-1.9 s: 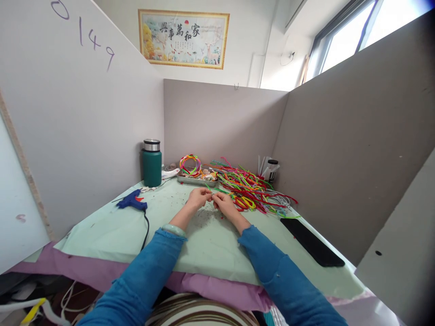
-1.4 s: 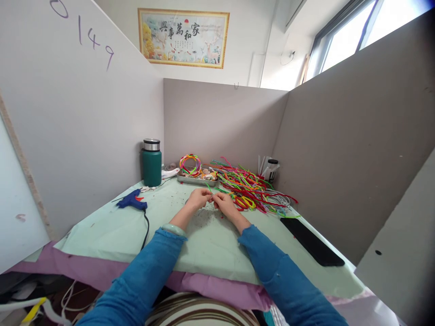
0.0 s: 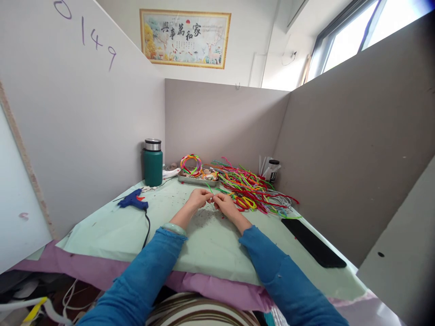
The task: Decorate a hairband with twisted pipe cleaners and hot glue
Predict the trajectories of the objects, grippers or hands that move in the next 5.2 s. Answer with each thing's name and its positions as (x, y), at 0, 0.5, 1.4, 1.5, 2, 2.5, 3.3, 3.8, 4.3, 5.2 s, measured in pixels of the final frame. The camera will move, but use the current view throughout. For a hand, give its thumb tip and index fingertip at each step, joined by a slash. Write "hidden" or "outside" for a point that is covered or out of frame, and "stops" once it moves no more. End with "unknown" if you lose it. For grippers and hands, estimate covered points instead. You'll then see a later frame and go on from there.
thin dark hairband: (207, 203) (206, 203) (204, 203) (204, 203) (202, 203) (199, 203) stops
left hand: (214, 194)/(213, 199) (212, 195)/(212, 199) (211, 196)/(213, 198) (211, 196)/(213, 197) (210, 195)/(212, 196) (210, 201)/(212, 201) stops

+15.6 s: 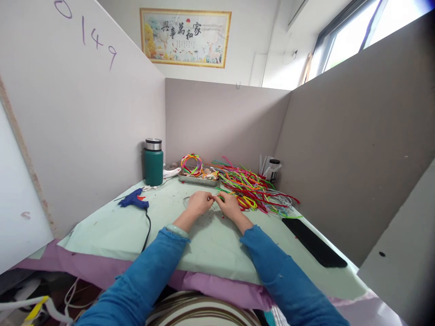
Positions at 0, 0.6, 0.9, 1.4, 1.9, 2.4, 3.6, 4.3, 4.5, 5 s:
right hand: (215, 197)/(216, 200) (216, 196)/(216, 200) (217, 194)/(217, 199) (220, 191)/(219, 189) (219, 191)/(217, 194) stops

